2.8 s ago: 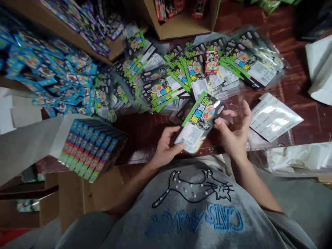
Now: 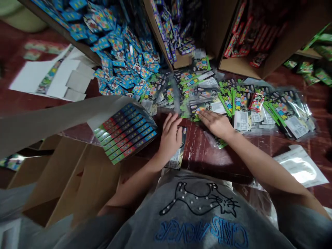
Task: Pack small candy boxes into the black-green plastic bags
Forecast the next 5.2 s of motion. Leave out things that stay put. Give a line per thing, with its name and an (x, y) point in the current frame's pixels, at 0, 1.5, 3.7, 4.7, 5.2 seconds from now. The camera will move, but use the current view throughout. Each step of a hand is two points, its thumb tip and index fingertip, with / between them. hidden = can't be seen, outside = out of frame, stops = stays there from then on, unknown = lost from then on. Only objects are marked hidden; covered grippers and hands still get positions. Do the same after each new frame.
black-green plastic bag: (214, 131) (226, 144) (236, 136) stops
blue candy box: hidden hidden (210, 103) (254, 154) (259, 154)
left hand: (180, 127)/(182, 118) (230, 141)/(224, 143) (201, 106)/(204, 97) (249, 159)/(261, 142) (258, 127)/(278, 104)
right hand: (205, 120)/(198, 114) (235, 140)/(234, 140) unknown

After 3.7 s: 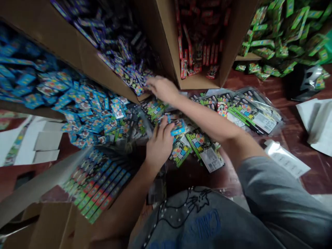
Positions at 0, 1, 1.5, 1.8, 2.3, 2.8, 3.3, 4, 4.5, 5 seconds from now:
black-green plastic bag: (206, 150) (206, 150) (206, 150) (206, 150) (206, 150) (206, 150) (208, 152) (208, 171) (205, 170) (205, 170)
blue candy box: (178, 127) (237, 163) (239, 162) (239, 162) (239, 162) (239, 162) (239, 162) (239, 162) (239, 162) (236, 159)
purple candy box: hidden (257, 165) (251, 166) (251, 166) (251, 166) (252, 168) (253, 169) (253, 160) (254, 161) (250, 163)
red candy box: (223, 109) (223, 109) (224, 112) (224, 113) (241, 127) (272, 174) hidden hidden (268, 177) (268, 177)
green candy box: hidden hidden hidden hidden (265, 98) (303, 185) (291, 175) stops
left hand: (169, 134)/(171, 123) (234, 169)/(240, 148) (231, 135)/(240, 110) (225, 120)/(228, 101) (241, 139)/(246, 112) (272, 186)/(282, 156) (222, 182)/(243, 154) (213, 184)/(215, 158) (210, 183)/(212, 158) (211, 182)/(211, 158)

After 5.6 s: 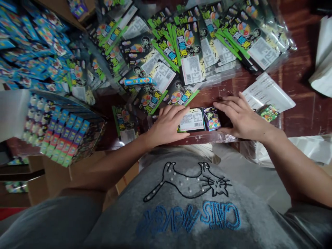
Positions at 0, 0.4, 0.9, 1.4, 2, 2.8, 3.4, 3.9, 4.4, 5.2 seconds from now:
black-green plastic bag: (180, 121) (181, 122) (186, 122) (188, 123) (182, 123) (182, 123) (197, 112) (191, 121) (191, 116) (212, 119)
red candy box: (244, 119) (244, 119) (244, 119) (232, 115) (212, 123) hidden hidden hidden hidden hidden
green candy box: (268, 113) (268, 113) (268, 113) (247, 123) (224, 126) (216, 124) (214, 99) hidden hidden hidden
white label sheet: (269, 95) (269, 95) (269, 95) (269, 95) (269, 95) (269, 95) (269, 95) (269, 95) (269, 95) (243, 101)
left hand: (187, 133)/(191, 110) (187, 133)/(192, 111) (191, 133)/(196, 110) (191, 135)/(198, 113) (189, 134)/(194, 110) (188, 134)/(194, 112) (200, 126)/(193, 93) (191, 114)/(190, 97) (194, 98)/(192, 100) (222, 109)/(221, 109)
right hand: (214, 131)/(210, 102) (215, 130)/(213, 105) (208, 150)/(220, 107) (233, 131)/(240, 105) (208, 137)/(206, 108) (218, 136)/(216, 110) (213, 125)/(220, 93) (208, 110)/(213, 99) (205, 106)/(205, 104) (238, 84)/(235, 76)

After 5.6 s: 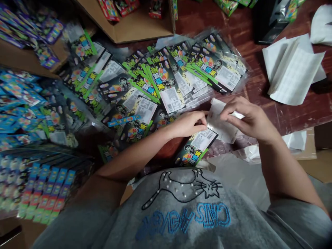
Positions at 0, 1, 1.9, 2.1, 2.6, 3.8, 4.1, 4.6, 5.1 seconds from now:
black-green plastic bag: (196, 147) (184, 156) (169, 162) (168, 161) (162, 167) (165, 174) (142, 160) (98, 167) (85, 174)
blue candy box: (122, 121) (122, 121) (122, 121) (122, 121) (122, 121) (122, 121) (122, 121) (122, 121) (152, 115)
candy display box with white lid: (36, 190) (36, 190) (36, 190) (36, 190) (36, 190) (36, 190) (23, 198) (5, 199) (1, 198)
left hand: (205, 128)/(204, 128) (184, 143)/(184, 137) (167, 156)/(161, 140) (157, 154)/(157, 148) (151, 151)/(155, 147) (157, 164)/(158, 158) (100, 173)/(93, 163) (55, 179)/(28, 171) (144, 148)/(128, 123)
right hand: (220, 118)/(219, 118) (194, 142)/(195, 119) (173, 154)/(174, 126) (173, 152)/(182, 126) (167, 153)/(173, 126) (163, 165)/(158, 156) (139, 155)/(135, 139) (72, 159)/(73, 148) (157, 125)/(156, 111)

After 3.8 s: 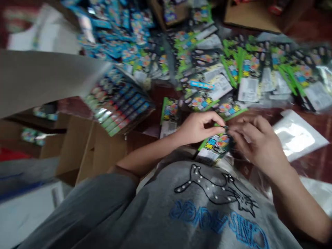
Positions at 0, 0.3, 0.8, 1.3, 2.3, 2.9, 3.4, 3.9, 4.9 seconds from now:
black-green plastic bag: (215, 145) (199, 124) (153, 113) (150, 114) stops
black-green plastic bag: hidden hidden (193, 102) (198, 105) (207, 119) (200, 122) (200, 116) (204, 115) (204, 118)
blue candy box: (201, 85) (201, 85) (201, 85) (224, 93) (230, 109) (242, 105) (241, 111) (234, 113) (244, 123)
candy display box with white lid: (118, 102) (109, 101) (92, 97) (96, 91) stops
left hand: (225, 130)/(223, 127) (162, 115)/(164, 104) (131, 101)/(124, 84) (194, 118)/(200, 89) (211, 121)/(214, 119) (205, 122)/(205, 120) (192, 103)/(190, 100) unknown
right hand: (230, 134)/(227, 125) (208, 116)/(208, 102) (145, 95)/(147, 88) (225, 102)/(231, 90) (217, 114)/(223, 94) (221, 126)/(223, 116) (214, 112)/(215, 113) (239, 124)/(233, 106) outside

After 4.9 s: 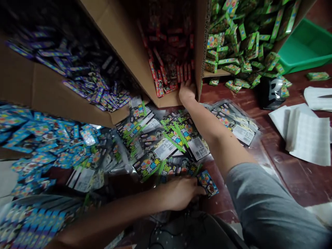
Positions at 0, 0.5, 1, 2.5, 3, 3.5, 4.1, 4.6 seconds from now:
black-green plastic bag: (174, 190) (168, 198) (168, 198) (168, 185) (146, 206) (148, 205) (149, 203) (154, 203)
blue candy box: (207, 183) (207, 183) (207, 183) (207, 183) (222, 192) (222, 206) (219, 205) (210, 212)
purple candy box: hidden (191, 188) hidden (195, 199) (195, 199) (204, 211) (202, 204) (197, 209)
red candy box: (187, 84) (222, 177) (227, 181) (220, 187) stops
green candy box: hidden hidden (204, 82) (236, 178) stops
left hand: (194, 195)/(203, 196) (197, 174)/(198, 170) (222, 183)/(238, 166) (162, 200)/(183, 197) (186, 226)/(191, 187) (194, 215)/(211, 226) (202, 210)/(203, 181) (162, 222)/(168, 187)
right hand: (182, 90)/(183, 84) (226, 168)/(216, 167) (198, 90)/(201, 77) (231, 201)/(228, 177) (212, 209)/(222, 179) (224, 224)/(228, 188) (217, 216)/(206, 189) (201, 222)/(204, 190)

